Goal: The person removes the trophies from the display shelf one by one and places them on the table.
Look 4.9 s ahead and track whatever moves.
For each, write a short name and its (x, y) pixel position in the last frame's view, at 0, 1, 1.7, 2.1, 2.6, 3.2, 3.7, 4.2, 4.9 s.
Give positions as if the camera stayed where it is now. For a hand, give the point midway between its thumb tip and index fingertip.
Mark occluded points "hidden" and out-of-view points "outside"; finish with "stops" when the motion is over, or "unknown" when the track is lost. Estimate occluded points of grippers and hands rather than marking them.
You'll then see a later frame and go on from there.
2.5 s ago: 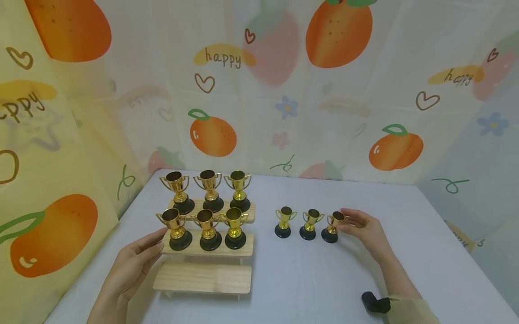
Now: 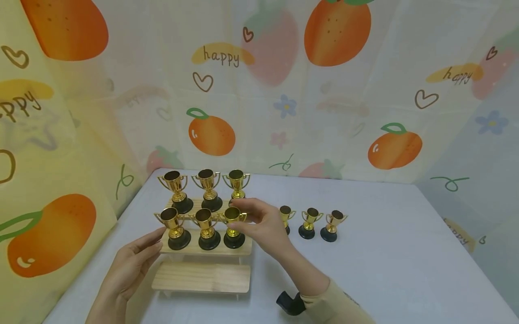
small gold trophy with black base: (234, 228) (235, 228) (247, 231) (263, 230) (274, 231) (282, 232) (282, 237) (281, 241) (283, 245)
right hand: (225, 214) (226, 216) (239, 218) (257, 217) (268, 219) (276, 221) (276, 225) (274, 229) (275, 234)

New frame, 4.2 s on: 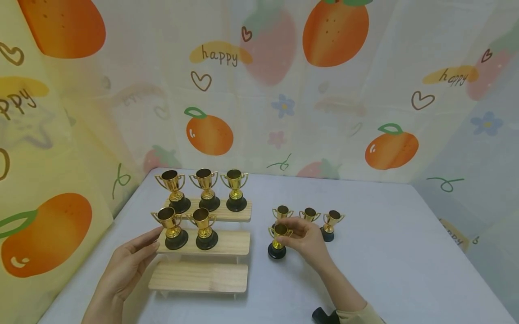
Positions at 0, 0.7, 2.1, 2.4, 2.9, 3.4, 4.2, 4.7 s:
right hand: (272, 229) (273, 233) (274, 232) (276, 228) (272, 221) (255, 224) (226, 223) (212, 218)

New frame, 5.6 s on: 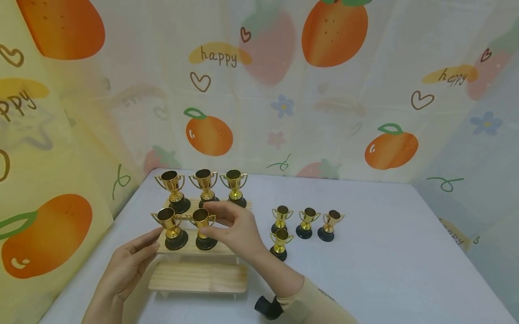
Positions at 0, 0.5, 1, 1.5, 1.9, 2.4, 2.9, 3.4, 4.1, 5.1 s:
small gold trophy with black base: (204, 229) (204, 229) (203, 230) (204, 230) (207, 232) (217, 236) (239, 229) (260, 224) (301, 215) (309, 233)
right hand: (197, 216) (195, 216) (193, 217) (194, 216) (198, 219) (209, 224) (233, 216) (255, 211) (298, 204) (304, 223)

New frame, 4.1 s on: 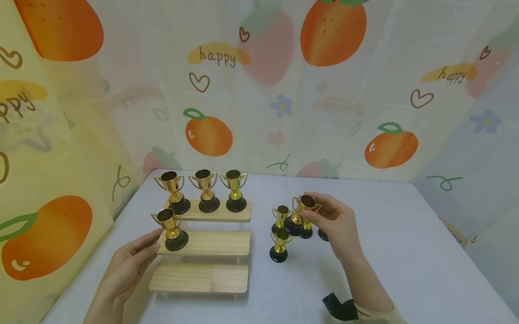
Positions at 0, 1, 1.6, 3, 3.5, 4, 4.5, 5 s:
small gold trophy with black base: (302, 215) (310, 233) (309, 241) (308, 246) stops
right hand: (299, 204) (304, 223) (303, 231) (302, 237) (302, 238) (302, 235) (307, 222) (294, 216)

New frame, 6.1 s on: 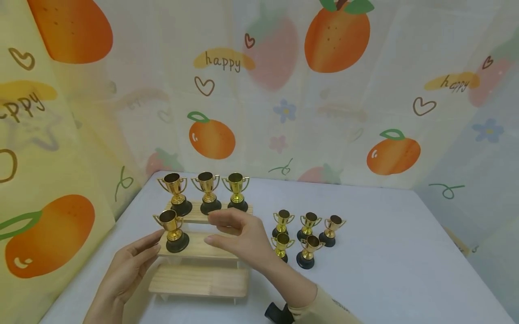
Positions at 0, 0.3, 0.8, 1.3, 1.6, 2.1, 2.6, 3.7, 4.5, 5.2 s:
small gold trophy with black base: (173, 231) (173, 231) (173, 231) (173, 231) (172, 231) (171, 231) (171, 231) (194, 234) (219, 240) (246, 241)
right hand: (204, 226) (189, 220) (174, 216) (168, 217) (165, 219) (165, 219) (164, 220) (187, 225) (212, 232) (241, 235)

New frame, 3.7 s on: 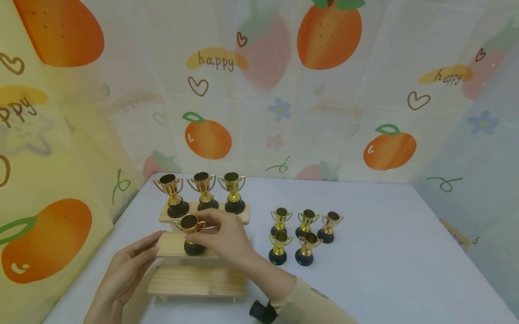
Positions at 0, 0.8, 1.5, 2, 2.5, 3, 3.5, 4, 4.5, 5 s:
small gold trophy with black base: (191, 235) (217, 240) (244, 241) (261, 240) (286, 234) (319, 224) (341, 226) (343, 237) (340, 244) (336, 249)
right hand: (183, 226) (209, 232) (239, 234) (255, 232) (281, 228) (314, 218) (338, 219) (340, 230) (335, 236) (332, 239)

